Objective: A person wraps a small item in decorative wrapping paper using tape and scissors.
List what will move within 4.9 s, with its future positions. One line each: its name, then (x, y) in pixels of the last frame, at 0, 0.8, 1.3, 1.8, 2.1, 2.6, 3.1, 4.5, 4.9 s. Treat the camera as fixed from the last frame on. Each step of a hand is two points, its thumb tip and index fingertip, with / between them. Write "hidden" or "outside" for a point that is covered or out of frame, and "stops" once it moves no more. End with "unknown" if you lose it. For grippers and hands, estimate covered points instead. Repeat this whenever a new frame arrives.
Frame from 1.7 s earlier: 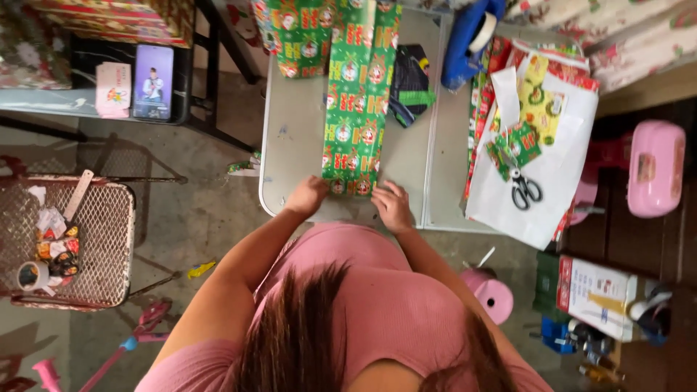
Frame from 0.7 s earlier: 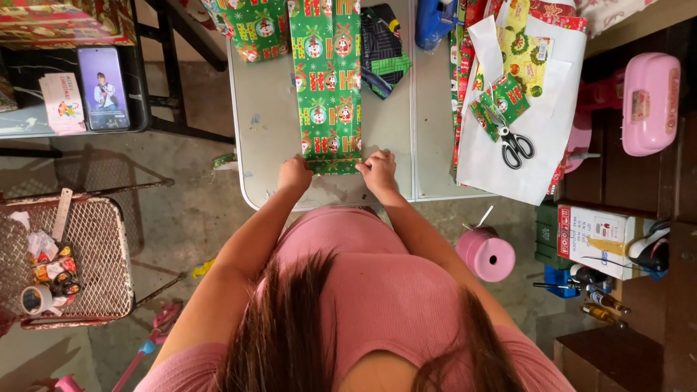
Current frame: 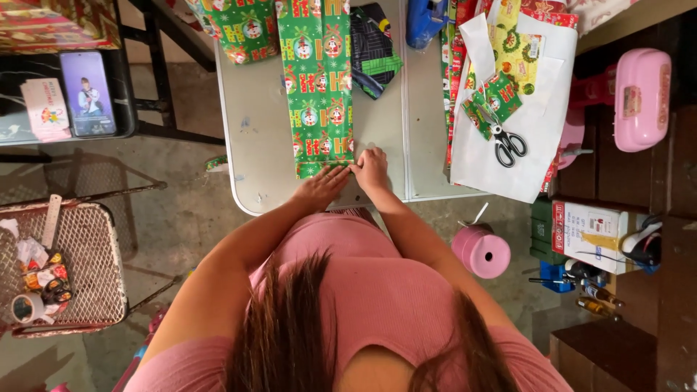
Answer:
left hand: (341, 189)/(352, 175) (337, 197)/(352, 172) (338, 196)/(341, 164) (331, 197)/(333, 167) (316, 201)/(307, 164) (314, 212)/(306, 173) (318, 185)/(324, 158) (320, 186)/(316, 179) (338, 186)/(337, 183)
right hand: (350, 167)/(361, 163) (349, 171)/(348, 163) (347, 171)/(341, 166) (338, 175)/(344, 165) (339, 173)/(345, 163) (346, 174)/(354, 162) (359, 161)/(362, 156) (348, 179)/(357, 176) (352, 184)/(358, 178)

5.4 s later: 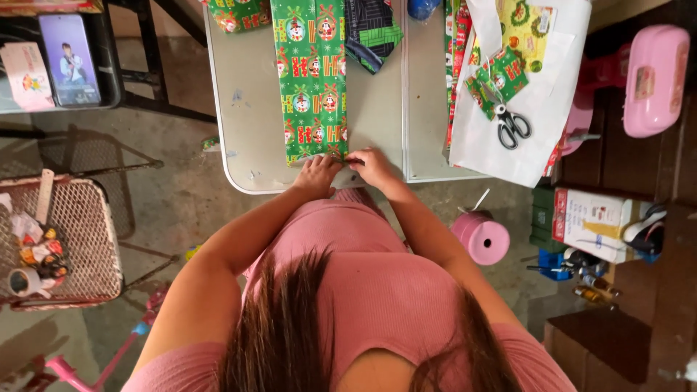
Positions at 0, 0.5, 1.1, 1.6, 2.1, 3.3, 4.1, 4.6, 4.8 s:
green Christmas wrapping paper sleeve: (313, 74) (315, 77) (315, 77) (320, 81) (322, 80) (326, 77) (330, 74) stops
left hand: (332, 191)/(340, 167) (351, 192)/(345, 167) (339, 165)/(334, 167) (332, 185)/(337, 175) (328, 194)/(350, 168) (332, 185)/(336, 180) (303, 164)/(302, 160) stops
right hand: (349, 166)/(347, 159) (348, 161)/(344, 157) (341, 164)/(344, 158) (343, 163)/(350, 157) (347, 164)/(352, 158) (341, 157)/(355, 151) (330, 165)/(319, 166) stops

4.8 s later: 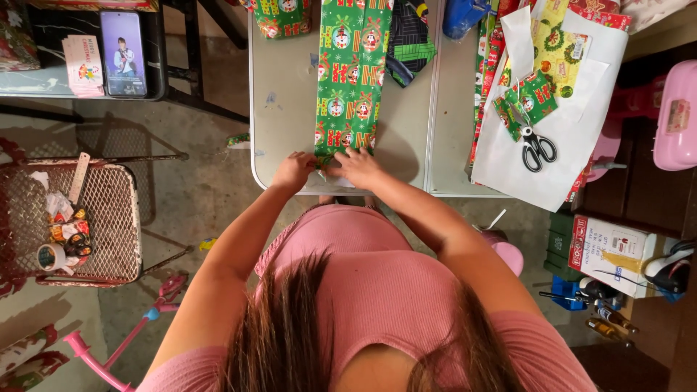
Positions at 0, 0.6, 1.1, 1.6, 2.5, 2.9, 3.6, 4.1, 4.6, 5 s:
green Christmas wrapping paper sleeve: (351, 81) (352, 82) (352, 82) (351, 82) (352, 86) (349, 90) (348, 89) (344, 83) (324, 82) (256, 145)
left hand: (316, 168)/(316, 161) (324, 168)/(319, 163) (325, 168)/(317, 162) (325, 168)/(316, 162) (331, 188)/(316, 170) (326, 173)/(323, 155) (332, 168)/(327, 155) (321, 158)/(311, 142) (280, 157)/(271, 135) (221, 123)/(230, 102)
right hand: (340, 170)/(328, 171) (353, 169)/(332, 170) (352, 170)/(330, 168) (344, 168)/(328, 167) (363, 166)/(347, 145) (356, 172)/(359, 160) (355, 172)/(358, 158) (338, 171)/(342, 164) (284, 151)/(281, 144) (321, 121)/(321, 87)

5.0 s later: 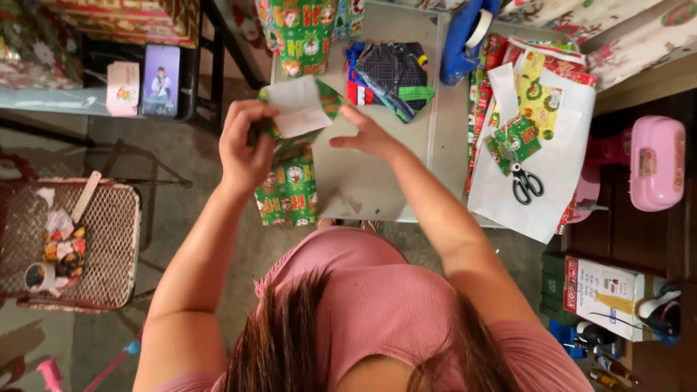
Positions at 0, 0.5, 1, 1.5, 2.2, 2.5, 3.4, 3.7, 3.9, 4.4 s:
green Christmas wrapping paper sleeve: (290, 152) (358, 165) (380, 167) (403, 209) stops
left hand: (261, 133)/(274, 113) (361, 96)/(370, 95) (372, 119)/(380, 116) (384, 183)/(391, 179) (389, 180)/(385, 178) (394, 185)/(388, 175) (391, 173)/(384, 171) stops
right hand: (337, 144)/(339, 115) (391, 128)/(395, 127) (407, 126)/(417, 104) (423, 176)/(422, 168) (411, 177)/(409, 173) (411, 169)/(412, 170) (406, 170)/(411, 169) stops

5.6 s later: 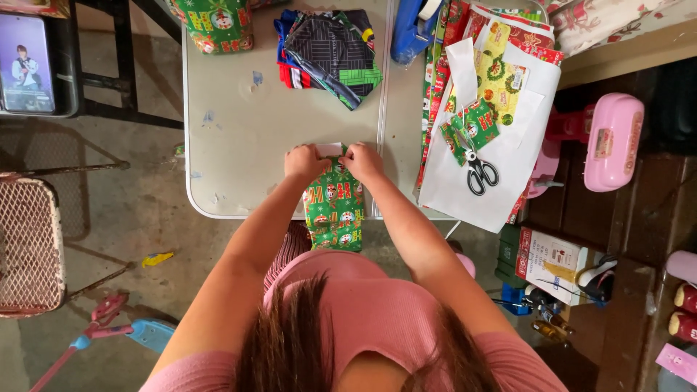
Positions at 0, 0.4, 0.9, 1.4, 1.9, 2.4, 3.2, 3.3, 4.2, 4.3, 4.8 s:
left hand: (333, 164)/(317, 160) (332, 163)/(316, 157) (318, 168)/(312, 157) (323, 168)/(323, 162) (328, 177)/(330, 159) (322, 170)/(325, 158) (327, 165)/(316, 153) (327, 168)/(313, 154) (319, 162)/(313, 151) stops
right hand: (338, 161)/(346, 160) (337, 159)/(346, 159) (338, 160)/(344, 154) (337, 160)/(337, 157) (335, 161)/(344, 154) (348, 159)/(350, 155) (329, 164)/(347, 160) (328, 165)/(347, 161) (350, 161)/(350, 145) (350, 159)/(351, 147) (356, 154)/(352, 154)

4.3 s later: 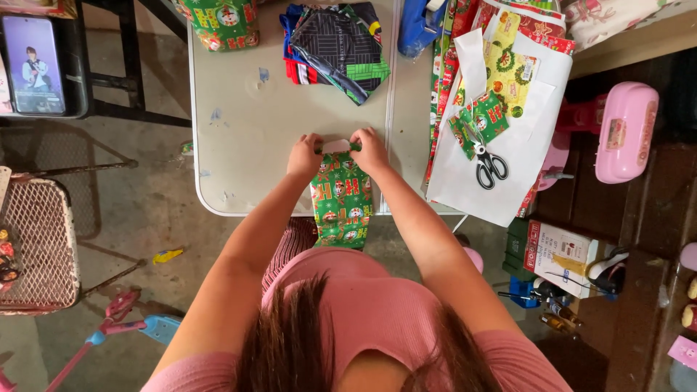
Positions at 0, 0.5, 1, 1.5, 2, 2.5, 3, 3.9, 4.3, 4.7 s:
green Christmas wrapping paper sleeve: (342, 199) (343, 199) (342, 199) (341, 199) (342, 193) (354, 180) (359, 173) (350, 183) stops
left hand: (322, 156)/(321, 142) (323, 154)/(324, 154) (325, 163)/(325, 157) (324, 170)/(333, 155) (323, 169)/(330, 150) (331, 161)/(340, 141) (335, 156)/(343, 135) (338, 159)/(342, 144) (338, 135)/(338, 146) (353, 156)/(341, 153)
right hand: (351, 154)/(352, 141) (357, 149)/(354, 149) (355, 153)/(352, 155) (344, 148)/(354, 145) (353, 142)/(362, 140) outside/(460, 6) (445, 37)/(445, 45) (406, 96)/(405, 105) (346, 152)/(357, 151) (343, 156)/(360, 150)

